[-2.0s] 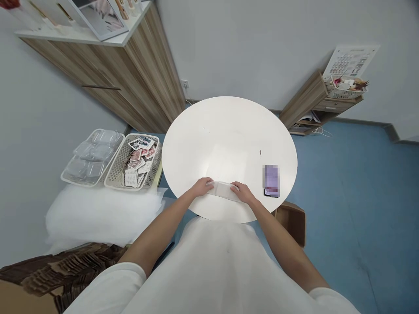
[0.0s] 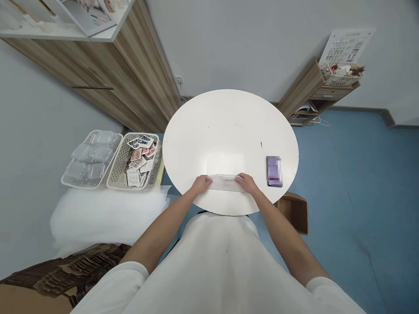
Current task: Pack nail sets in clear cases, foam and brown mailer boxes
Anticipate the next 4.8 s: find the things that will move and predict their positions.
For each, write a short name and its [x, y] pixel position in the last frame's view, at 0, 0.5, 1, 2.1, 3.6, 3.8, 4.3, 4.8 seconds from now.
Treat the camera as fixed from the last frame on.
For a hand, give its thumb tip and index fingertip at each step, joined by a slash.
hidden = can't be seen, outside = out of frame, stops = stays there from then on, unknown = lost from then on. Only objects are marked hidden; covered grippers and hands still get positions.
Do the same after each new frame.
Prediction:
white foam wrap around nail case: [224, 176] [226, 175] [225, 176] [235, 173] [230, 173] [234, 171] stops
left hand: [211, 181]/[208, 186] [214, 183]/[212, 174] [230, 197]/[233, 184] [244, 197]/[245, 182] [222, 184]/[220, 187] [231, 184]/[228, 186] [233, 185]/[235, 183] [235, 187]/[235, 176]
right hand: [237, 179]/[236, 180] [243, 185]/[246, 178] [238, 185]/[246, 178] [248, 179]/[248, 179] [237, 187]/[234, 177] [236, 187]/[233, 177] [237, 182]/[234, 177] [238, 194]/[234, 175]

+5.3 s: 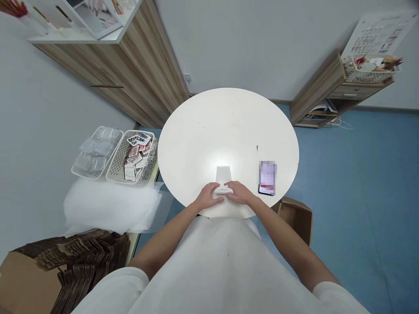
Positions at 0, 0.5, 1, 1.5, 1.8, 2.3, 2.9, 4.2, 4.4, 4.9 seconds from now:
white foam wrap around nail case: [223, 182] [222, 176] [223, 176] [202, 169] [177, 161] [169, 152] stops
brown cardboard mailer box: [27, 284] [27, 284] [27, 284] [27, 284] [27, 284] [27, 284] [27, 284] [27, 284] [46, 285] [38, 287]
left hand: [222, 197]/[221, 185] [218, 181]/[217, 176] [218, 186]/[215, 178] [198, 179]/[195, 172] [174, 171]/[171, 164] [166, 163]/[164, 156] [164, 171]/[159, 163] [42, 306]/[39, 295] [51, 307]/[50, 297] outside/[56, 304]
right hand: [227, 195]/[225, 189] [228, 178]/[228, 172] [227, 188]/[229, 178] [206, 180]/[208, 170] [181, 172]/[183, 162] [170, 163]/[174, 154] [171, 169]/[178, 157] [55, 278]/[49, 261] [53, 274]/[51, 270] [38, 266]/[50, 255]

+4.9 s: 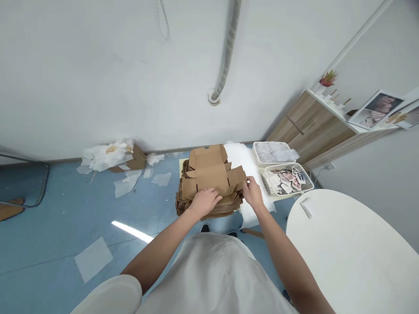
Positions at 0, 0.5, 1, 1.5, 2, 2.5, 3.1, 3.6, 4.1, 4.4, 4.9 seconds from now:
brown cardboard mailer box: [211, 174] [210, 175] [219, 182] [258, 198] [336, 264] [348, 290] [334, 275] [337, 275] [329, 272] [331, 272] [332, 272]
left hand: [221, 198]/[218, 199] [214, 194]/[215, 197] [228, 211]/[230, 210] [238, 194]/[231, 175] [311, 241]/[304, 238] [335, 261]/[328, 258] [321, 249]/[316, 244] [312, 277]/[321, 272] [309, 266]/[314, 270] [315, 268]/[328, 268] [314, 265]/[335, 266]
right hand: [246, 182]/[245, 181] [228, 202]/[229, 200] [248, 195]/[245, 183] [294, 221]/[295, 206] outside/[383, 307] outside outside outside [370, 305]/[360, 297] [370, 307]/[360, 303] [369, 309]/[366, 305]

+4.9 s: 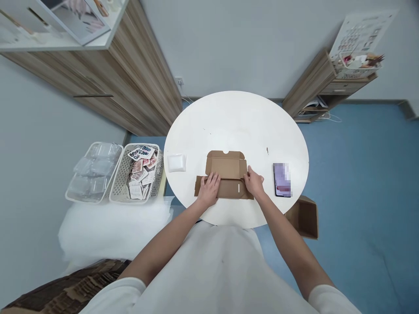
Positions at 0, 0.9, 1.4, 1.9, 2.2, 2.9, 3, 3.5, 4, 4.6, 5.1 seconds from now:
brown cardboard mailer box: [227, 177] [222, 180] [221, 182] [220, 183] [220, 185] [222, 185] [223, 186] [226, 188] [232, 187] [236, 178] [241, 170]
left hand: [216, 197]/[221, 177] [200, 197]/[195, 186] [211, 199]/[205, 189] [202, 196]/[202, 195] [210, 203]/[201, 183] [215, 210]/[209, 182] [216, 210]/[210, 182] [219, 216]/[214, 185] [225, 214]/[217, 184] [230, 202]/[223, 188] [235, 197]/[224, 181]
right hand: [246, 175]/[246, 171] [232, 203]/[231, 181] [228, 205]/[228, 182] unknown

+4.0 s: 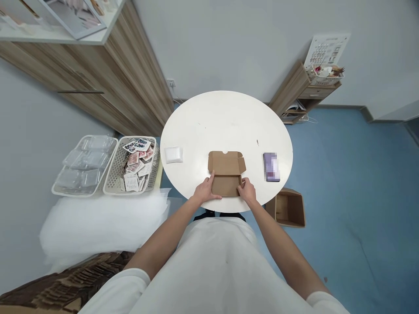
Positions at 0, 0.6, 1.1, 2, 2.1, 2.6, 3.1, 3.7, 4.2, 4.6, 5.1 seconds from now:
white foam wrap around nail case: [174, 154] [174, 154] [174, 154] [174, 154] [172, 155] [176, 157] [207, 158] [236, 166] stops
brown cardboard mailer box: [227, 174] [231, 166] [235, 159] stops
left hand: [222, 198]/[213, 172] [226, 187]/[219, 176] [231, 181]/[219, 169] [170, 162]/[163, 157] [171, 161]/[163, 155] [173, 164]/[172, 157] [202, 166]/[199, 157] [229, 176]/[229, 166] [230, 176]/[229, 167] [216, 150]/[214, 153] [215, 145]/[222, 149]
right hand: [240, 186]/[241, 182] [244, 182]/[245, 175] [246, 179]/[249, 170] [187, 165]/[189, 161] [182, 160]/[184, 157] [182, 164]/[183, 159] [215, 167]/[214, 162] [236, 176]/[237, 167] [239, 176]/[238, 169] [257, 152]/[251, 156] [259, 146]/[247, 148]

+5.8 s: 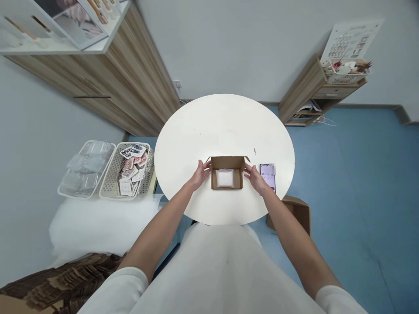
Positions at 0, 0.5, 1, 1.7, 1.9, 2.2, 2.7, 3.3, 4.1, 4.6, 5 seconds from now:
brown cardboard mailer box: [227, 172] [227, 177] [227, 179] stops
left hand: [199, 160]/[213, 160] [201, 166]/[215, 167] [207, 174]/[215, 174] [215, 185]/[216, 181] [216, 189]/[215, 183] [215, 192]/[213, 183] [219, 204]/[210, 183] [213, 188]/[210, 177] [213, 186]/[211, 175] [211, 184]/[212, 176] [209, 182]/[210, 176]
right hand: [254, 165]/[242, 161] [254, 170]/[242, 168] [251, 179]/[242, 173] [244, 189]/[241, 181] [241, 192]/[240, 184] [240, 196]/[241, 184] [239, 200]/[243, 183] [248, 187]/[244, 179] [247, 183]/[243, 178] stops

